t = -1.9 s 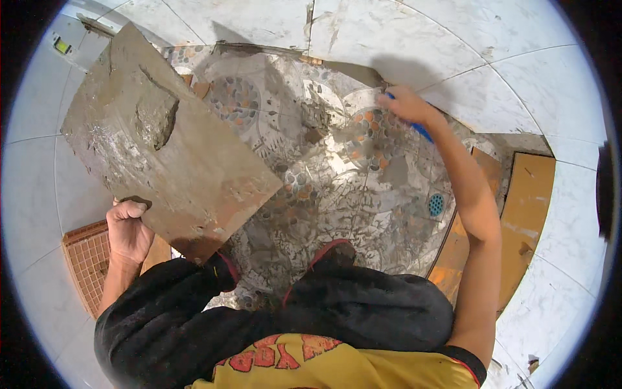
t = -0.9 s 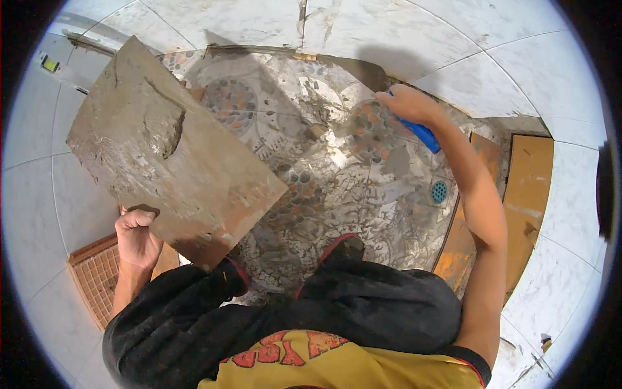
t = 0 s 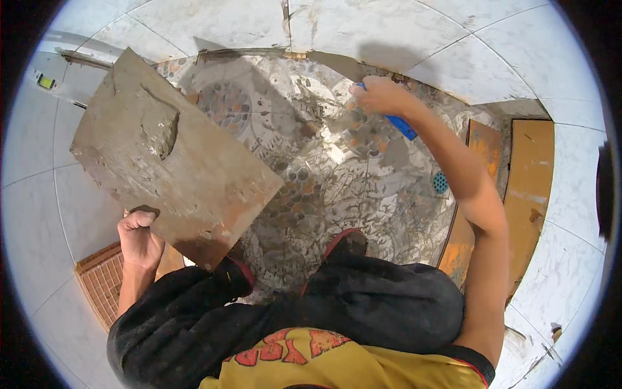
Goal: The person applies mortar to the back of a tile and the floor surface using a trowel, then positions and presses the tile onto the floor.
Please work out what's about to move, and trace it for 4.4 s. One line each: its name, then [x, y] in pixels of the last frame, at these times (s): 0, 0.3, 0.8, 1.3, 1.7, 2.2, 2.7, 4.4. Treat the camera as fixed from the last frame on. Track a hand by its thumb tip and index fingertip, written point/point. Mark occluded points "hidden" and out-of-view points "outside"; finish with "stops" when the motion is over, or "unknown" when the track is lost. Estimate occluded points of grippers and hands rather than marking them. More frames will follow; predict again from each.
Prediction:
mortar-covered rectangular board: [168, 159] [169, 157] [173, 155] [166, 159] [165, 159] [170, 160] [170, 159] [151, 160]
trowel with blue handle: [359, 83] [362, 88] [355, 89] [374, 87] [385, 90] [365, 75] [368, 96] [403, 85]
left hand: [146, 216]/[138, 221] [151, 218]/[142, 218] [154, 213]/[149, 187] [148, 219]/[141, 193] [148, 218]/[142, 201] [150, 217]/[144, 201] [149, 219]/[141, 212] [132, 224]/[123, 212]
right hand: [351, 91]/[368, 94] [352, 93]/[368, 99] [353, 105]/[350, 107] [370, 94]/[381, 94] [381, 93]/[393, 96] [361, 73]/[376, 83] [364, 101]/[376, 104] [403, 94]/[415, 96]

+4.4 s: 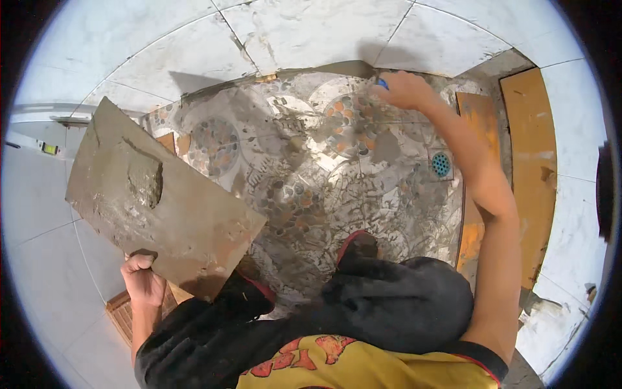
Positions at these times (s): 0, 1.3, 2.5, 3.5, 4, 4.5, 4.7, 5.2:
mortar-covered rectangular board: [155, 202] [303, 169] [295, 148] [267, 159] [122, 188] [129, 191] [132, 188] [135, 193]
trowel with blue handle: [374, 78] [384, 121] [425, 169] [397, 120] [376, 76] [382, 82] [380, 77] [385, 79]
left hand: [148, 259]/[139, 249] [274, 195]/[290, 183] [273, 188]/[286, 168] [241, 208]/[242, 195] [123, 250]/[119, 235] [124, 249]/[117, 252] [124, 245]/[117, 249] [127, 250]/[121, 249]
right hand: [375, 87]/[390, 85] [393, 109]/[397, 115] [429, 189]/[434, 177] [402, 138]/[405, 122] [381, 88]/[384, 80] [387, 90]/[393, 81] [385, 89]/[387, 76] [388, 89]/[397, 84]

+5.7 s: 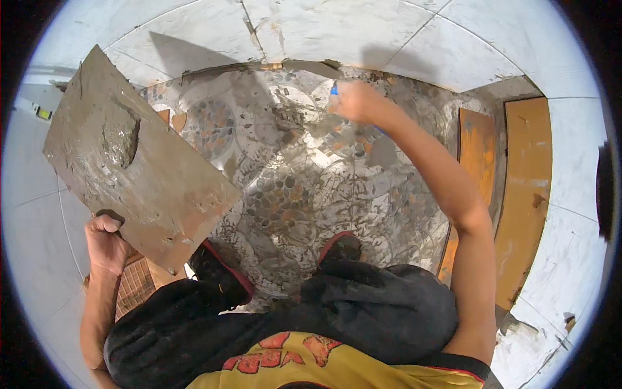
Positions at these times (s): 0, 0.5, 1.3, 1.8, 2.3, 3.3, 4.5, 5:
mortar-covered rectangular board: [132, 163] [135, 165] [132, 169] [149, 164] [152, 164] [231, 166] [171, 118] [194, 121]
trowel with blue handle: [335, 82] [385, 91] [383, 84] [337, 73] [397, 83] [334, 141] [282, 177] [257, 166]
left hand: [112, 223]/[105, 224] [113, 217]/[112, 207] [111, 221]/[103, 222] [123, 219]/[114, 214] [127, 214]/[120, 213] [186, 212]/[200, 199] [179, 179]/[181, 150] [196, 187]/[195, 176]
right hand: [336, 107]/[342, 106] [381, 110]/[392, 107] [392, 94]/[400, 90] [338, 83]/[344, 76] [398, 83]/[410, 84] [370, 137]/[361, 143] [283, 199]/[292, 211] [259, 184]/[262, 190]

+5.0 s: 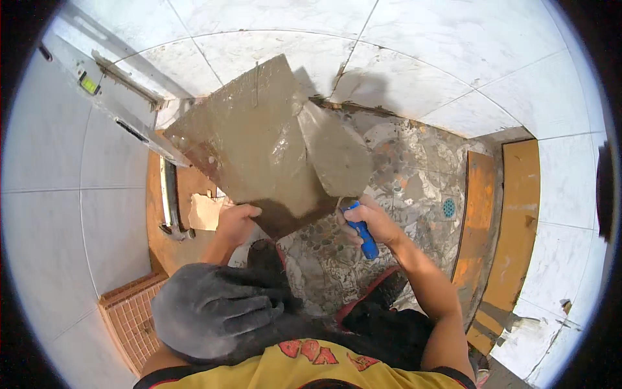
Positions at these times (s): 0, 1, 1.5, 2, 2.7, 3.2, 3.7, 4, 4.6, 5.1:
mortar-covered rectangular board: [258, 144] [268, 19] [280, 46] [266, 57] [276, 64] [257, 61] [257, 65] [267, 68] [267, 73] [261, 81]
trowel with blue handle: [344, 194] [366, 131] [363, 112] [370, 122] [371, 130] [365, 130] [375, 127] [377, 128] [379, 135] [381, 131]
left hand: [253, 210]/[253, 198] [111, 122]/[125, 67] [128, 135]/[155, 55] [120, 149]/[140, 60] [122, 157]/[154, 63] [115, 150]/[147, 56] [111, 163]/[148, 57] [123, 158]/[152, 61] [124, 157]/[146, 68] [111, 179]/[144, 67]
right hand: [348, 210]/[344, 215] [358, 132]/[349, 138] [352, 107]/[344, 114] [360, 118]/[354, 127] [360, 128]/[355, 137] [359, 131]/[352, 139] [373, 126]/[362, 133] [379, 130]/[369, 137] [375, 134]/[365, 140] [376, 131]/[372, 137]

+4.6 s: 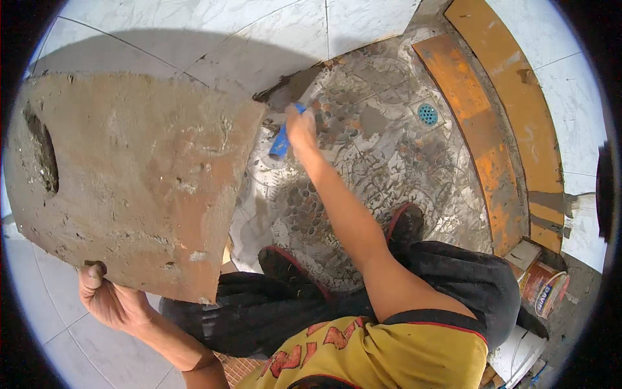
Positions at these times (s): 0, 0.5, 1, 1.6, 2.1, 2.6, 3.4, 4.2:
mortar-covered rectangular board: [126, 180] [129, 184] [129, 183] [123, 182] [119, 182] [109, 172] [96, 184] [108, 177]
trowel with blue handle: [298, 101] [299, 96] [302, 96] [297, 106] [298, 107] [274, 115] [289, 109] [282, 97]
left hand: [98, 270]/[81, 236] [102, 280]/[81, 235] [100, 275]/[83, 229] [97, 276]/[77, 231] [95, 272]/[78, 231] [87, 278]/[67, 238] [84, 274]/[69, 239] [84, 274]/[71, 237]
right hand: [291, 105]/[292, 113] [292, 100]/[296, 106] [300, 101]/[300, 105] [290, 110]/[286, 111] [294, 114]/[294, 115] [268, 122]/[271, 126] [286, 115]/[289, 113] [275, 99]/[284, 102]

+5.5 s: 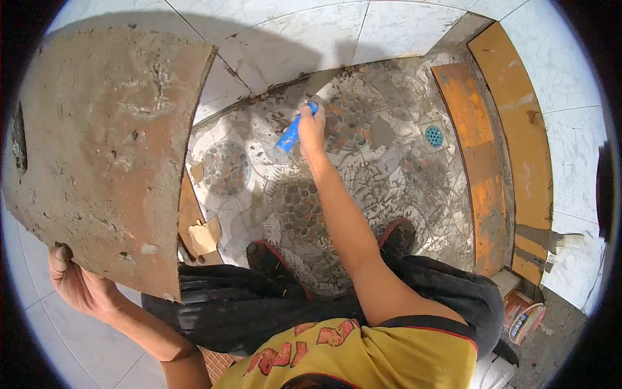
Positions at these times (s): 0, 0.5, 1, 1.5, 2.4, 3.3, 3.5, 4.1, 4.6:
mortar-covered rectangular board: [103, 151] [76, 157] [72, 159] [61, 173] [76, 163] [82, 181] [76, 181] [74, 161] [75, 157]
trowel with blue handle: [309, 99] [312, 98] [273, 123] [308, 97] [266, 140] [321, 98] [318, 96] [321, 95] [327, 96]
left hand: [68, 256]/[56, 216] [61, 260]/[50, 220] [58, 256]/[47, 220] [56, 266]/[47, 230] [56, 256]/[47, 219] [53, 254]/[45, 235] [51, 256]/[43, 229] [58, 240]/[51, 216] [57, 244]/[50, 218]
right hand: [304, 104]/[306, 102] [305, 105]/[306, 104] [268, 129]/[271, 128] [302, 106]/[304, 105] [265, 157]/[267, 151] [329, 115]/[332, 101] [326, 114]/[329, 101] [324, 111]/[331, 98] [334, 109]/[338, 97]

